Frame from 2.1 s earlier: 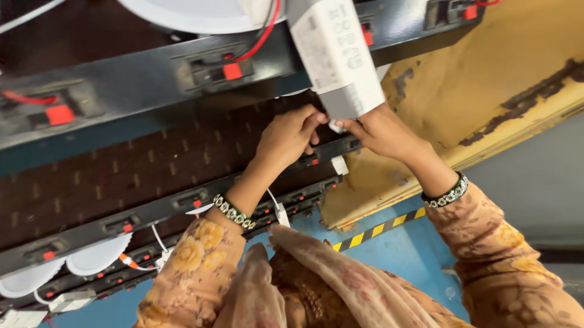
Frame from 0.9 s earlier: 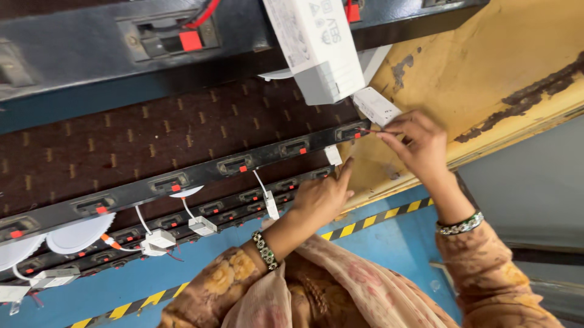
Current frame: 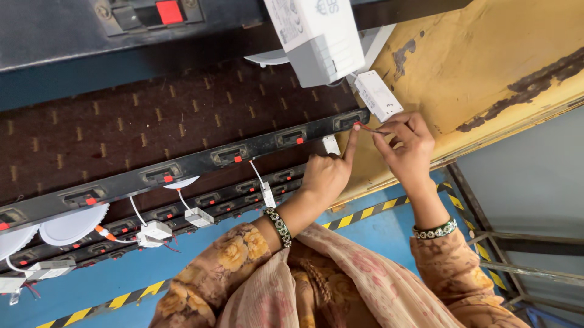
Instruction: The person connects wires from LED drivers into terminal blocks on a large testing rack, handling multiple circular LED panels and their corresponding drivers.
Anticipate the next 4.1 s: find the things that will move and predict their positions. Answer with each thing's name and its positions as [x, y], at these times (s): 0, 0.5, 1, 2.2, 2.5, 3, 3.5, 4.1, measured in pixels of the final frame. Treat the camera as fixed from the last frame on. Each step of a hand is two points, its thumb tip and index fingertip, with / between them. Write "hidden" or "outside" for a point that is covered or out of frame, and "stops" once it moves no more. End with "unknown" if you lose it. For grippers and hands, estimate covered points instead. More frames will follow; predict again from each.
left hand: [336, 165]/[351, 126] [336, 166]/[350, 128] [334, 169]/[349, 127] [330, 171]/[342, 130] [329, 170]/[341, 130] [326, 196]/[324, 158] outside outside
right hand: [376, 134]/[381, 128] [373, 132]/[380, 130] [371, 133]/[377, 130] [354, 132]/[359, 128] [352, 131]/[358, 128] [357, 131]/[363, 130] unknown

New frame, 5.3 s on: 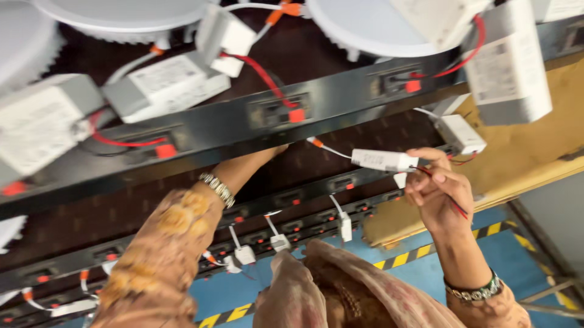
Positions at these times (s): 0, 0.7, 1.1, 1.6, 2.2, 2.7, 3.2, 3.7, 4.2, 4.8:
white LED driver box with wires: [383, 161] [393, 150] [405, 148] [401, 154] [396, 149] stops
left hand: [289, 119]/[285, 96] [376, 196]/[367, 175] [400, 176]/[395, 167] [402, 174]/[401, 170] [393, 174]/[395, 171] [407, 179]/[407, 178] [409, 208]/[401, 179] [408, 210]/[401, 173] [394, 213]/[393, 174] [394, 211]/[394, 174]
right hand: [438, 174]/[413, 179] [420, 144]/[417, 143] [421, 164]/[421, 160] [425, 175]/[426, 169] [416, 168]/[418, 166] [423, 163]/[426, 157] [418, 174]/[425, 171] [418, 174]/[422, 170] stops

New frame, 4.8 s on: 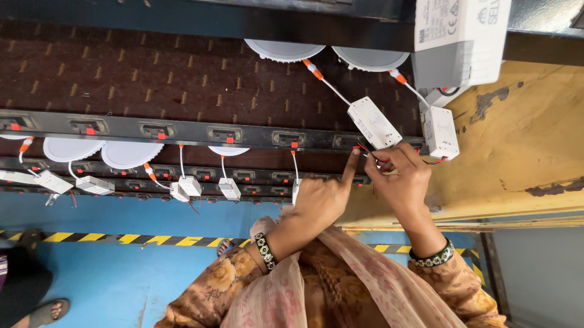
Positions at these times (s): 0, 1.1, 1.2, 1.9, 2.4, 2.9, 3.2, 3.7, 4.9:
white LED driver box with wires: outside outside outside outside outside outside outside outside [186, 114]
round white LED panel: outside outside outside outside outside outside outside outside [197, 61]
left hand: [338, 189]/[351, 150] [339, 189]/[340, 150] [334, 190]/[340, 150] [323, 205]/[320, 167] [44, 190]/[41, 165] outside outside outside [154, 123]/[161, 108]
right hand: [371, 156]/[377, 152] [357, 154]/[364, 156] [357, 153]/[364, 157] [359, 161]/[366, 149] [187, 196]/[181, 192] outside outside outside [166, 137]/[133, 89]

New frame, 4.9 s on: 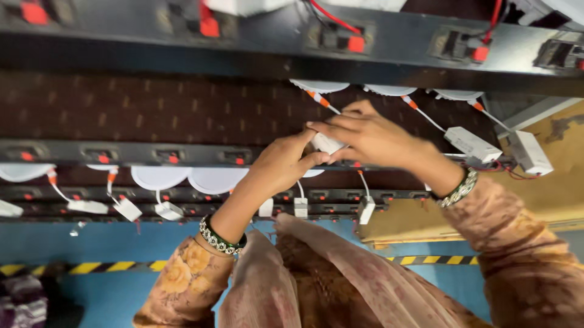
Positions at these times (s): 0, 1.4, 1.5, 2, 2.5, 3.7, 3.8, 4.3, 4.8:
white LED driver box with wires: [328, 143] [413, 130] [424, 132] [422, 145] [420, 144] [425, 143] stops
left hand: [325, 153]/[319, 140] [397, 214]/[395, 202] [396, 215]/[394, 203] [390, 177]/[392, 186] [396, 169]/[401, 184] [403, 178]/[405, 188] [404, 174]/[408, 186] stops
right hand: [331, 165]/[310, 125] [442, 152]/[437, 149] [444, 155]/[442, 151] [419, 172]/[432, 171] [414, 173]/[425, 173] [429, 172]/[439, 173] stops

